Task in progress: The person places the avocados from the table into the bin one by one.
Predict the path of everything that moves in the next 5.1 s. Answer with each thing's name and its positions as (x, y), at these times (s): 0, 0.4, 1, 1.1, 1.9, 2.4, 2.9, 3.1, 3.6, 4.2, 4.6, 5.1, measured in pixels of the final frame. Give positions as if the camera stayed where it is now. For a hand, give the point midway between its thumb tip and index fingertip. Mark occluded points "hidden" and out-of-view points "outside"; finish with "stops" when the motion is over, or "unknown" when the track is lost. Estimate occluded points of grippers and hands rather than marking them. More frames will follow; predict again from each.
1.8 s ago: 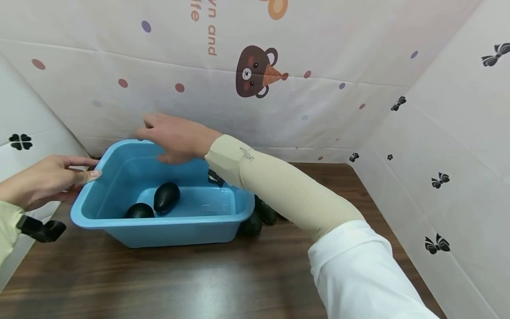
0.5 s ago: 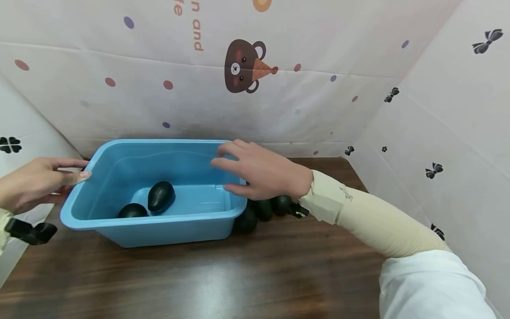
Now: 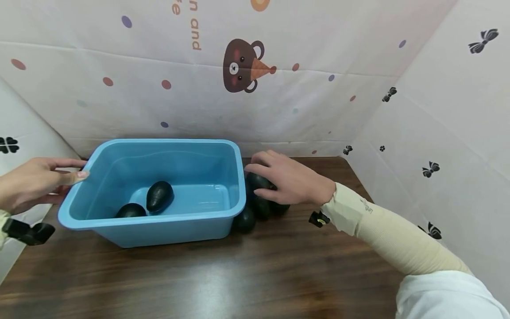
dark green avocado: (279, 206) (279, 206) (277, 201) (278, 202) (277, 202) (279, 202) (281, 200) (281, 199) (281, 196) (281, 191) (281, 188) (282, 186)
right hand: (250, 183) (270, 195) (272, 205) (272, 205) (272, 205) (274, 205) (276, 203) (276, 203) (277, 199) (277, 193) (277, 189) (277, 186)

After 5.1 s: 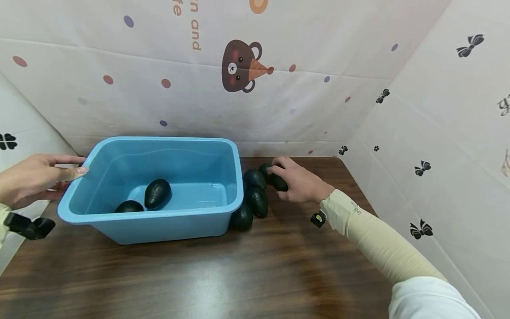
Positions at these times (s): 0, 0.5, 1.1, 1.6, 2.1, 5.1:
dark green avocado: (279, 182) (280, 176) (280, 173) (279, 167) (275, 161) (213, 148)
right hand: (274, 184) (274, 180) (273, 176) (271, 170) (267, 164) (202, 153)

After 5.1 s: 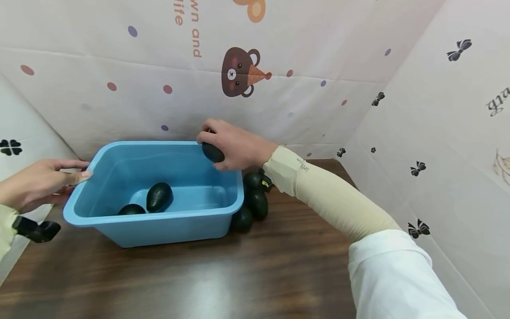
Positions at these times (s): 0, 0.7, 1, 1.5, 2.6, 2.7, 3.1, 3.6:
dark green avocado: (214, 151) (192, 152) (184, 153) (166, 153) (137, 157) (134, 158) (130, 158) (125, 158)
right hand: (203, 155) (180, 157) (174, 158) (156, 159) (124, 163) (122, 163) (116, 164) (110, 163)

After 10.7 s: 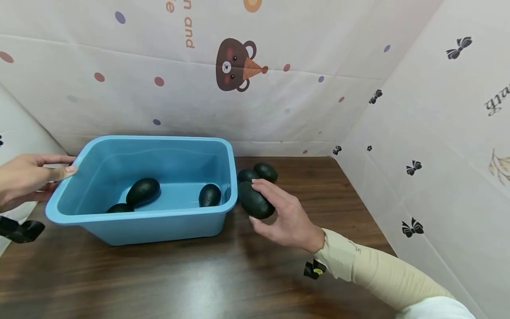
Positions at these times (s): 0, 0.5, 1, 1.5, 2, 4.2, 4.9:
dark green avocado: (256, 200) (250, 194) (240, 192) (230, 186) (221, 180) (174, 152) (167, 154)
right hand: (253, 204) (246, 199) (234, 194) (227, 190) (218, 182) (168, 155) (159, 157)

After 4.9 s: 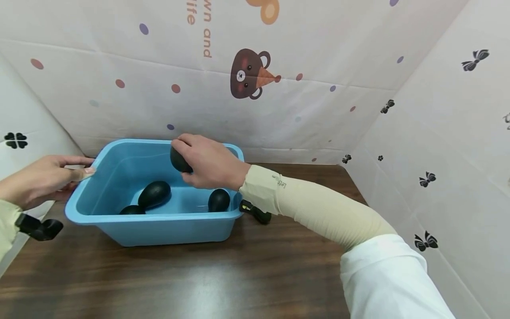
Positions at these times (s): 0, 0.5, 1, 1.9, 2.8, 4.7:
dark green avocado: (182, 159) (180, 163) (174, 166) (164, 207) stops
right hand: (174, 161) (171, 167) (168, 171) (155, 169) (190, 167) (256, 201)

